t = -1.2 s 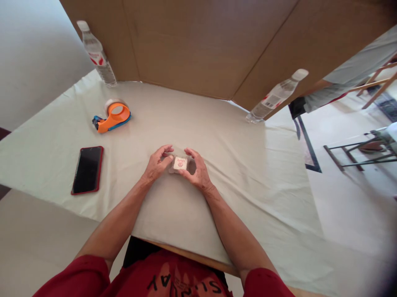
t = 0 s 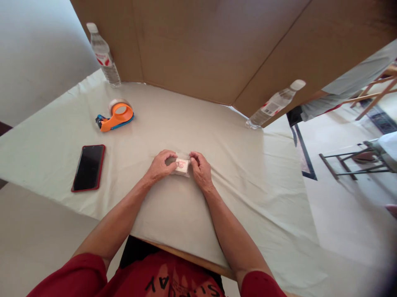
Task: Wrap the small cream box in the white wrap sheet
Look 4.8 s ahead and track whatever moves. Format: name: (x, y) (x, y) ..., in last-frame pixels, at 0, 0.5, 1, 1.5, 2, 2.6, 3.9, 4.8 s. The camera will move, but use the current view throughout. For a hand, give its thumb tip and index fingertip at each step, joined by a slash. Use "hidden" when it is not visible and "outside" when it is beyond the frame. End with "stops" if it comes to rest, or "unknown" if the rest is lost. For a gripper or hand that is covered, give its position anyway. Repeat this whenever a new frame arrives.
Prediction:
left hand: (177, 163)/(177, 158) (179, 163)/(178, 157) (179, 163)/(178, 151) (179, 164)/(180, 152) (179, 162)/(181, 154) (179, 162)/(181, 155) (174, 157)/(176, 151) (183, 171)/(181, 151)
right hand: (192, 158)/(189, 153) (186, 154)/(184, 150) (183, 154)/(181, 151) (183, 155)/(181, 153) (180, 171)/(178, 153) (179, 171)/(179, 154) (194, 157)/(188, 153) (183, 155)/(181, 157)

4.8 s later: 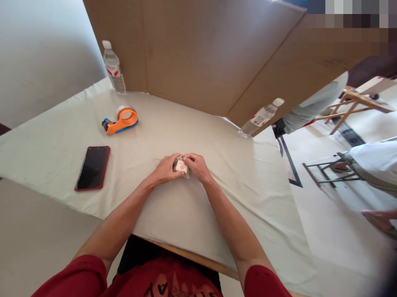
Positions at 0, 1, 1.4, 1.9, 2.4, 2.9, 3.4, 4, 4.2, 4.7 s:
small cream box with red logo: (181, 167) (182, 172) (186, 167) (186, 167) (186, 167) (186, 167) (206, 167) (231, 177) stops
translucent white wrap sheet: (181, 166) (183, 159) (190, 158) (189, 157) (186, 153) (186, 165) (185, 165) (187, 164) (186, 163) (183, 164)
left hand: (183, 173)/(182, 155) (176, 158)/(178, 157) (174, 154)/(175, 154) (172, 157)/(172, 158) (173, 159)/(175, 150) (174, 161)/(176, 160) (178, 185)/(182, 158) (179, 187)/(183, 164) (181, 181)/(183, 164) (176, 175)/(177, 163)
right hand: (183, 158)/(182, 160) (185, 157)/(190, 152) (200, 154)/(194, 158) (198, 156)/(193, 160) (196, 156)/(193, 152) (192, 180)/(191, 191) (201, 171)/(206, 160) (187, 177)/(183, 167) (189, 171)/(189, 163) (189, 172)/(189, 163)

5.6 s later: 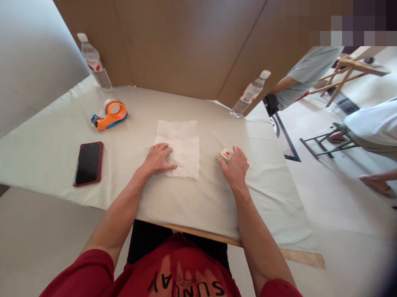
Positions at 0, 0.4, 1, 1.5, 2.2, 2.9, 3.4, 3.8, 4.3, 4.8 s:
small cream box with red logo: (225, 155) (186, 153) (178, 150) (177, 150) (178, 150) (178, 150) (178, 155) stops
left hand: (174, 166)/(172, 152) (175, 166)/(173, 148) (165, 159)/(170, 144) (169, 158)/(171, 157) (169, 162)/(171, 164) (173, 149)/(172, 150) (175, 151)/(171, 154) stops
right hand: (220, 159)/(230, 148) (189, 159)/(191, 145) (180, 157)/(178, 143) (179, 158)/(178, 142) (181, 153)/(181, 140) (184, 149)/(185, 151) (184, 152)/(186, 154) stops

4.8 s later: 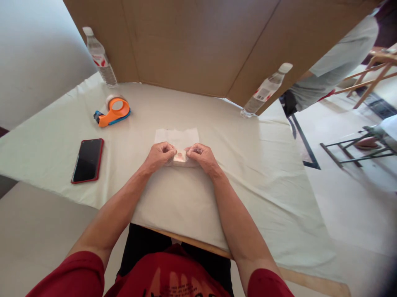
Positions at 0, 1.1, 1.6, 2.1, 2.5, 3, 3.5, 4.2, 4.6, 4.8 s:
translucent white wrap sheet: (177, 146) (174, 145) (173, 148) (175, 148) (175, 147) (179, 147) (182, 144) (183, 141) (188, 146) (188, 146)
left hand: (176, 151)/(171, 154) (173, 152)/(171, 153) (162, 157)/(164, 155) (164, 156)/(155, 156) (163, 153)/(153, 150) (169, 153)/(167, 153) (176, 157)/(179, 151) (177, 153)/(180, 153) stops
right hand: (186, 153)/(191, 153) (180, 156)/(175, 158) (177, 159)/(174, 156) (175, 158)/(170, 154) (174, 158)/(170, 154) (174, 158)/(171, 149) (181, 159)/(175, 142) (187, 155)/(176, 144) (209, 149)/(212, 143) (201, 157)/(206, 152)

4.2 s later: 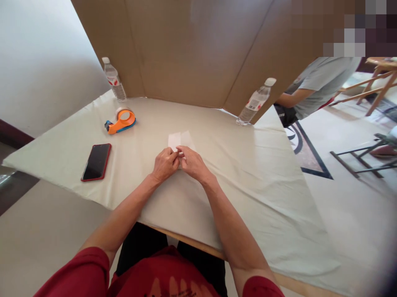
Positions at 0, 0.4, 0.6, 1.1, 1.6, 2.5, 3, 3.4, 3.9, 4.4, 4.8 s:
right hand: (183, 159)/(174, 148) (204, 153)/(208, 148) (197, 161)/(202, 157) (188, 159)/(191, 158) (188, 158)/(192, 162) (181, 158)/(176, 158) (179, 162)/(174, 161) (180, 157)/(179, 154) (181, 159)/(175, 159) (184, 149)/(178, 147) (185, 148)/(180, 148)

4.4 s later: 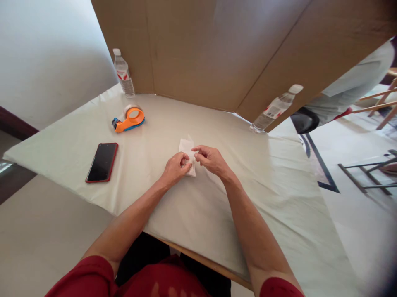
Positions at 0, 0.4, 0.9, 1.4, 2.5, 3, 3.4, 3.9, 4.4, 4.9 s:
translucent white wrap sheet: (188, 155) (187, 156) (188, 155) (188, 157) (188, 155) (187, 153) (189, 155) (187, 160) (187, 167) (187, 168)
left hand: (189, 164)/(188, 162) (189, 165)/(189, 163) (189, 165)/(192, 161) (188, 165)/(192, 161) (188, 166)/(191, 164) (188, 165)/(190, 164) (187, 164)/(184, 161) (187, 162)/(182, 154) (188, 166)/(183, 163) (188, 168)/(184, 165)
right hand: (196, 155)/(189, 152) (196, 153)/(189, 153) (190, 147)/(188, 135) (189, 146)/(191, 145) (188, 144)/(190, 145) (189, 143)/(188, 142) (189, 147)/(189, 145) (190, 157)/(192, 158) (187, 167)/(187, 169) (189, 170)/(188, 171)

